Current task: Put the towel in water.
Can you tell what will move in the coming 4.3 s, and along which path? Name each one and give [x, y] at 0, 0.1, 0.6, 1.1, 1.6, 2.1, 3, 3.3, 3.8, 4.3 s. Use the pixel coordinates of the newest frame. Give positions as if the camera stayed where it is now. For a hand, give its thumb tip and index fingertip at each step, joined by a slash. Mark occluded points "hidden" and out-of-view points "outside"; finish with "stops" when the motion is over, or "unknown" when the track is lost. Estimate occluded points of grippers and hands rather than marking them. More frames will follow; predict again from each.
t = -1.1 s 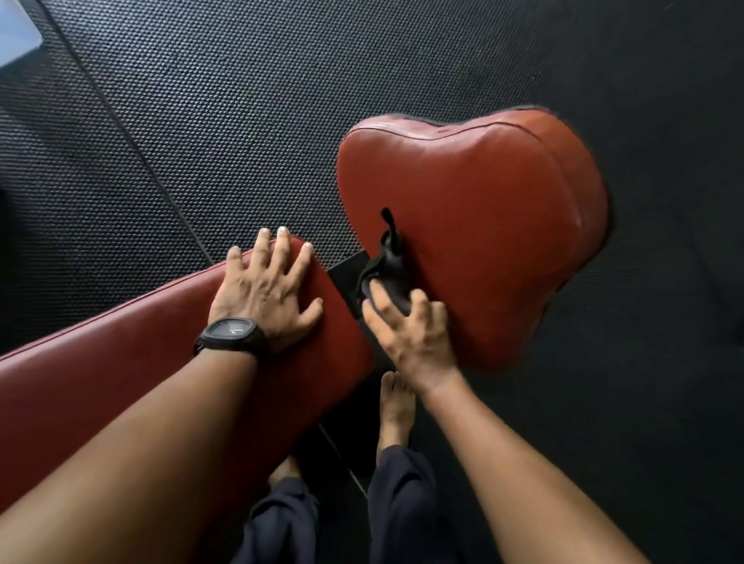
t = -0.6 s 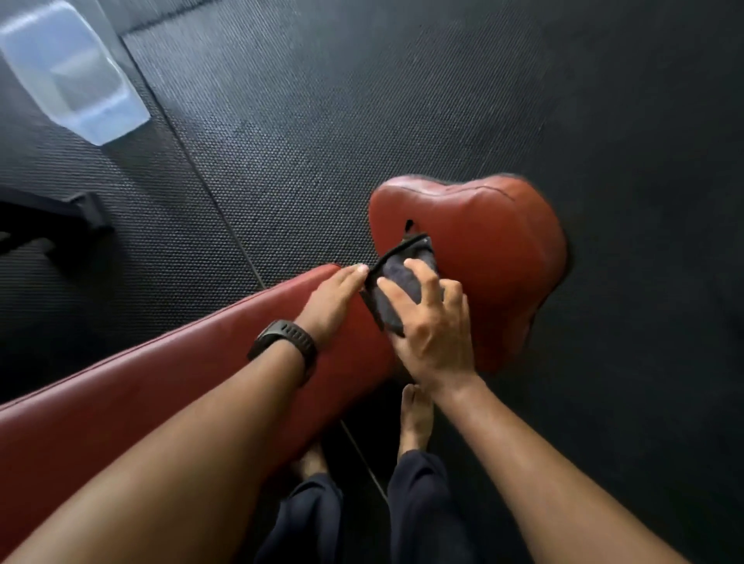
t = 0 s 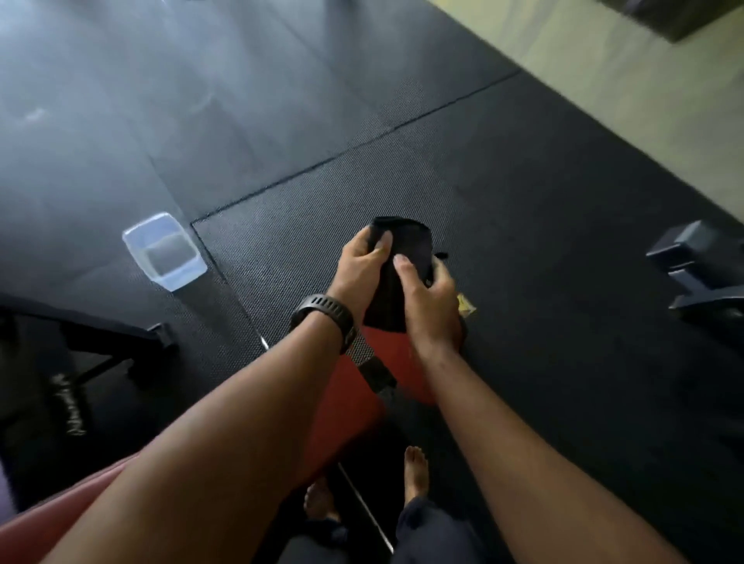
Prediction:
black folded towel: [398, 272] [411, 253] [654, 139] outside outside outside outside [155, 7] [82, 94] [140, 213]
left hand: [390, 237]/[398, 239] [409, 211]/[415, 215] [656, 83]/[611, 129] outside outside outside outside outside/[138, 2] [46, 95]/[67, 109] [120, 221]/[136, 226]
right hand: [399, 254]/[411, 251] [414, 237]/[423, 235] [681, 102]/[682, 96] outside outside outside outside outside [34, 75]/[58, 95] [115, 211]/[128, 217]

